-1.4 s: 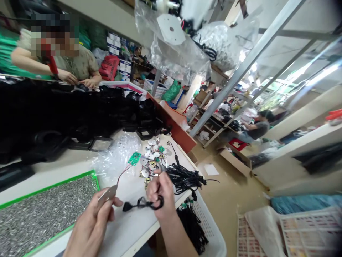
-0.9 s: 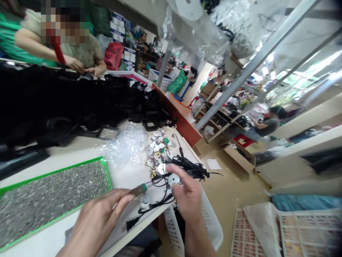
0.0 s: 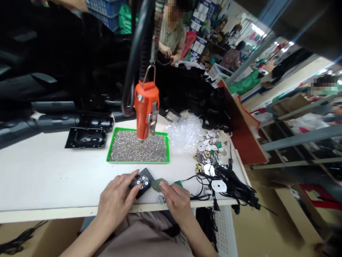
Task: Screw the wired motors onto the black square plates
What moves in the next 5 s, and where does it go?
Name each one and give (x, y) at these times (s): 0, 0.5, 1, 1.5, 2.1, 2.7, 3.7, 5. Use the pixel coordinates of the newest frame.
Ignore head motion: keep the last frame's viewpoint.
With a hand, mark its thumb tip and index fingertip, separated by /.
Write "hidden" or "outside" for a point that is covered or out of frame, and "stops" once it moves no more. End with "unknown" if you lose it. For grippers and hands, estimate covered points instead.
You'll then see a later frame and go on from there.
orange electric screwdriver: (146, 107) (146, 107) (146, 107) (146, 107) (146, 107) (146, 107) (155, 112) (184, 154)
oval metal mounting plate: (159, 185) (141, 183) (142, 182) (140, 182) stops
wired motor with green circuit board and power cord: (177, 186) (183, 189) (183, 189) (183, 189) (164, 186) (156, 187) (157, 190) (157, 190)
left hand: (142, 186)/(140, 172) (134, 193)/(136, 172) (131, 193)/(137, 172) (131, 192)/(137, 172) (139, 180)/(139, 172) (138, 180)/(139, 172) unknown
right hand: (165, 190)/(160, 184) (150, 185)/(144, 181) (148, 188)/(143, 181) (147, 190)/(142, 182) (151, 194)/(148, 195) (145, 197)/(142, 197) (133, 141)/(138, 132) (155, 166)/(141, 140)

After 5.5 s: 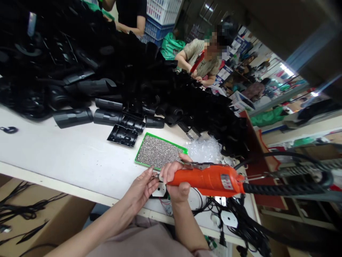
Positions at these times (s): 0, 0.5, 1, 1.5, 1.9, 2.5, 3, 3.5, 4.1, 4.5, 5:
orange electric screwdriver: (203, 179) (203, 180) (229, 186) (200, 186) (197, 186) (202, 155) (180, 134) stops
wired motor with green circuit board and power cord: (167, 202) (167, 202) (167, 202) (167, 202) (167, 202) (167, 202) (171, 194) (170, 192) (165, 196) (162, 195) (163, 191)
left hand: (154, 169)/(154, 169) (157, 170)/(154, 172) (163, 155)/(163, 150) (164, 151)/(164, 151) (158, 195)/(161, 195) (154, 183)/(157, 182) (157, 189)/(160, 189) (153, 190)/(157, 189) stops
right hand: (185, 187)/(174, 160) (186, 187)/(180, 157) (216, 192)/(206, 165) (189, 189)/(184, 166) (184, 190)/(181, 168) (186, 158)/(191, 145) (168, 215)/(170, 208) (165, 192)/(163, 187) (161, 204)/(151, 193) (159, 200)/(158, 190) (160, 194)/(164, 192)

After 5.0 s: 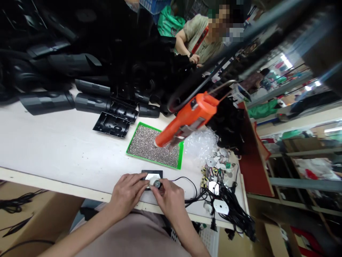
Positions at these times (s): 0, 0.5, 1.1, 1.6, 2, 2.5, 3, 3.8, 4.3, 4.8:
orange electric screwdriver: (187, 120) (187, 120) (187, 120) (187, 120) (187, 120) (161, 104) (226, 161) (200, 175) (189, 185) (210, 177)
black square plate: (152, 178) (152, 179) (152, 179) (151, 179) (152, 180) (147, 185) (153, 180) (156, 177) (155, 177) (154, 180)
oval metal mounting plate: (152, 178) (152, 180) (152, 180) (151, 180) (153, 181) (149, 185) (154, 181) (157, 179) (156, 179) (154, 181)
left hand: (144, 184)/(149, 182) (145, 184)/(148, 182) (145, 184)/(148, 182) (144, 184)/(148, 182) (144, 183)/(146, 181) (116, 182)/(121, 180) (151, 178)/(155, 177) (157, 178)/(159, 179) stops
right hand: (153, 187)/(158, 185) (158, 188)/(154, 179) (157, 182)/(160, 177) (152, 183)/(153, 171) (171, 163)/(171, 150) (122, 132)/(123, 104) (192, 172)/(192, 142) (192, 181)/(183, 152) (168, 183)/(167, 168) (191, 179)/(184, 159)

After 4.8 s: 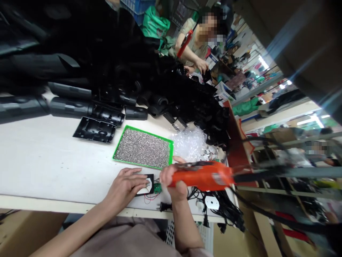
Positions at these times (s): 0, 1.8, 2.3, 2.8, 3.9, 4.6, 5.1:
orange electric screwdriver: (199, 176) hidden hidden (188, 170) (195, 173) (194, 176) (197, 171)
black square plate: (144, 184) (145, 183) (143, 183) (145, 184) (141, 185) (137, 188) (140, 185)
left hand: (146, 183)/(149, 183) (142, 185)/(147, 176) (142, 184)/(146, 176) (139, 186)/(147, 174) (135, 186)/(130, 187) (132, 190)/(132, 185) (129, 195)/(139, 191)

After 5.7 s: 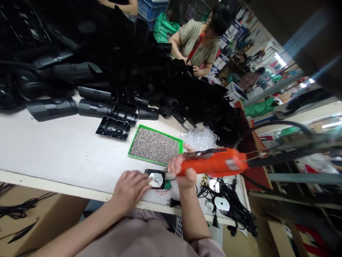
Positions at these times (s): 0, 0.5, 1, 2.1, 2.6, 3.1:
orange electric screwdriver: (209, 163) (207, 163) (211, 166) (194, 177) (187, 174) (186, 175)
left hand: (149, 178)/(153, 175) (157, 146)/(155, 148) (145, 166)/(139, 183) (150, 183)/(150, 182) (153, 188)/(153, 168) (152, 185)/(153, 169)
right hand: (184, 169)/(178, 150) (185, 167)/(183, 153) (192, 173)/(184, 153) (177, 187)/(169, 162) (169, 182)/(163, 166) (167, 181)/(162, 165)

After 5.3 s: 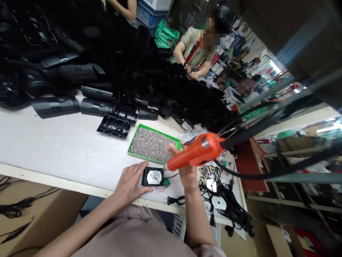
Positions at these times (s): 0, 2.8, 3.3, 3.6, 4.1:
orange electric screwdriver: (195, 152) (157, 101) hidden hidden hidden
oval metal mounting plate: (219, 203) (219, 203) (219, 197) (233, 190) (239, 198)
right hand: (187, 171)/(174, 153) (165, 197)/(161, 191) (223, 199)/(226, 196) (244, 189)/(238, 188) (249, 194)/(243, 191)

